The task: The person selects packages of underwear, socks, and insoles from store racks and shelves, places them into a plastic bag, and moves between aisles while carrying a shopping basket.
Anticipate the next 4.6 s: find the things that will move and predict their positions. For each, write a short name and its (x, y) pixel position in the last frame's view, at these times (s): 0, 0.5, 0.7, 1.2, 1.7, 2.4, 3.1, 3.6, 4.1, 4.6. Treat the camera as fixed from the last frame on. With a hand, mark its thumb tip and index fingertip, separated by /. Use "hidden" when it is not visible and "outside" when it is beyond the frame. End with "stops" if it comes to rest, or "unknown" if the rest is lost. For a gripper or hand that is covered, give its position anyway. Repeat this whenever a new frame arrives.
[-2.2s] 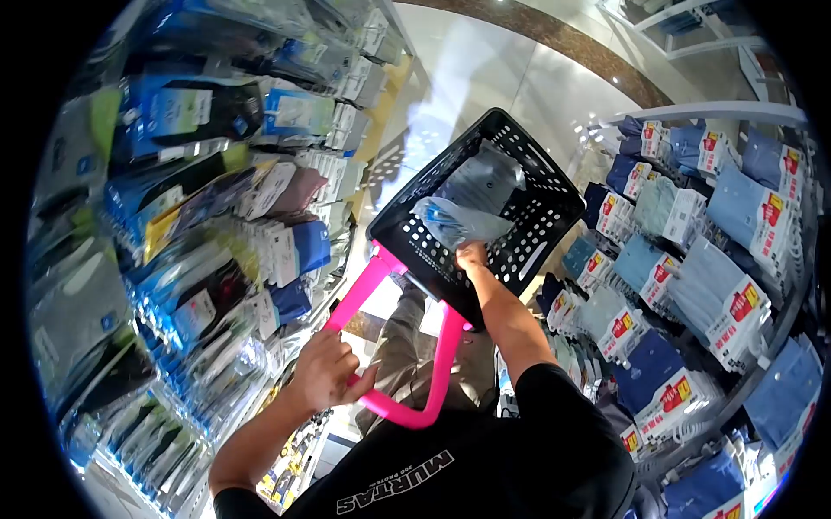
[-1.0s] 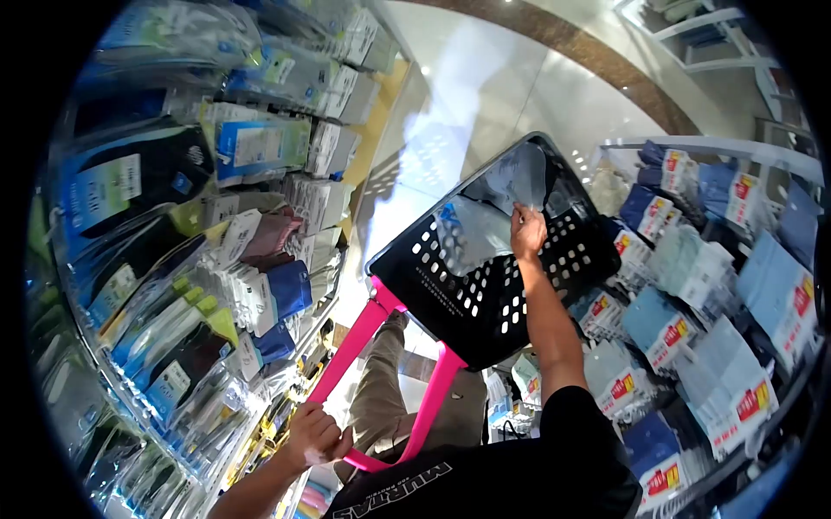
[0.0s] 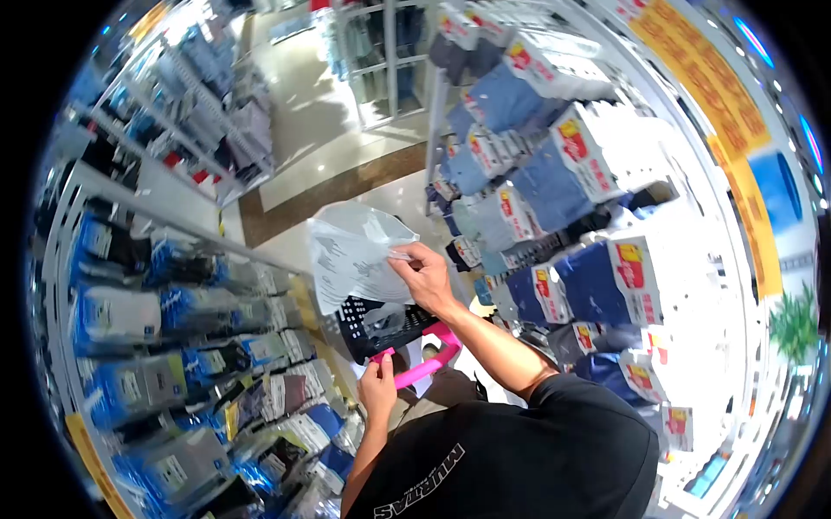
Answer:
black shopping basket with pink handle: (387, 324) (363, 269) (371, 272) (396, 323) (353, 246) stops
translucent white plastic bag: (357, 254) (518, 320) (542, 367) (527, 444) (504, 450) (496, 456) (497, 452) (494, 445) (503, 447) (511, 426)
left hand: (386, 356)/(385, 375) (366, 309)/(367, 327) (364, 298)/(359, 316) (420, 333)/(414, 321) (472, 406)/(469, 403) (501, 434)/(506, 426) (472, 407)/(476, 399) (487, 402)/(489, 405) (503, 432)/(499, 420) (522, 391)/(500, 391)
right hand: (392, 262)/(392, 252) (540, 408)/(546, 398) (542, 448)/(549, 442) (519, 468)/(526, 463) (513, 486)/(519, 480) (513, 464)/(519, 459) (527, 472)/(532, 469) (509, 467)/(511, 468) (527, 453)/(528, 454) (670, 454)/(693, 468)

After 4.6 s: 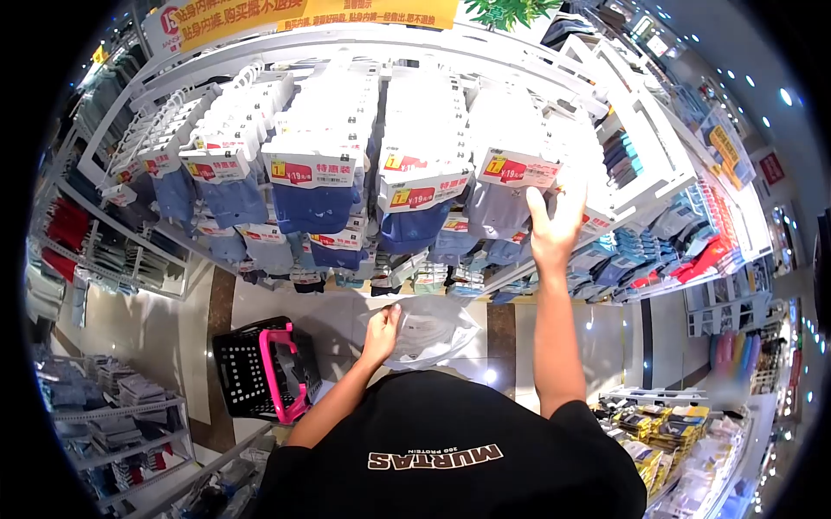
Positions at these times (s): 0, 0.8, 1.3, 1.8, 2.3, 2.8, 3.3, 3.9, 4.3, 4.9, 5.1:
translucent white plastic bag: (428, 332) (403, 327) (397, 323) (407, 330) (394, 333) (406, 343) (395, 340) (433, 344) (424, 336) (383, 331) (386, 332)
bunch of light gray underwear packs: (509, 192) (505, 195) (504, 201) (545, 250) (436, 300) (437, 312) (415, 321) hidden hidden hidden (383, 337)
left hand: (399, 307)/(394, 324) (368, 298)/(372, 309) (356, 298)/(366, 311) (374, 300)/(379, 309) (381, 290)/(389, 293) (380, 294)/(390, 308) (377, 296)/(384, 300) (419, 323)/(423, 323) (394, 306)/(403, 312) (364, 305)/(368, 311) (354, 308)/(358, 312)
right hand: (531, 192)/(575, 169) (509, 181)/(543, 162) (519, 192)/(526, 171) (564, 242)/(573, 206) (435, 323)/(452, 277) (433, 334)/(452, 289) (414, 337)/(427, 308) (392, 340)/(394, 331) (389, 344)/(391, 331) (506, 148)/(545, 145) (498, 145)/(525, 137)

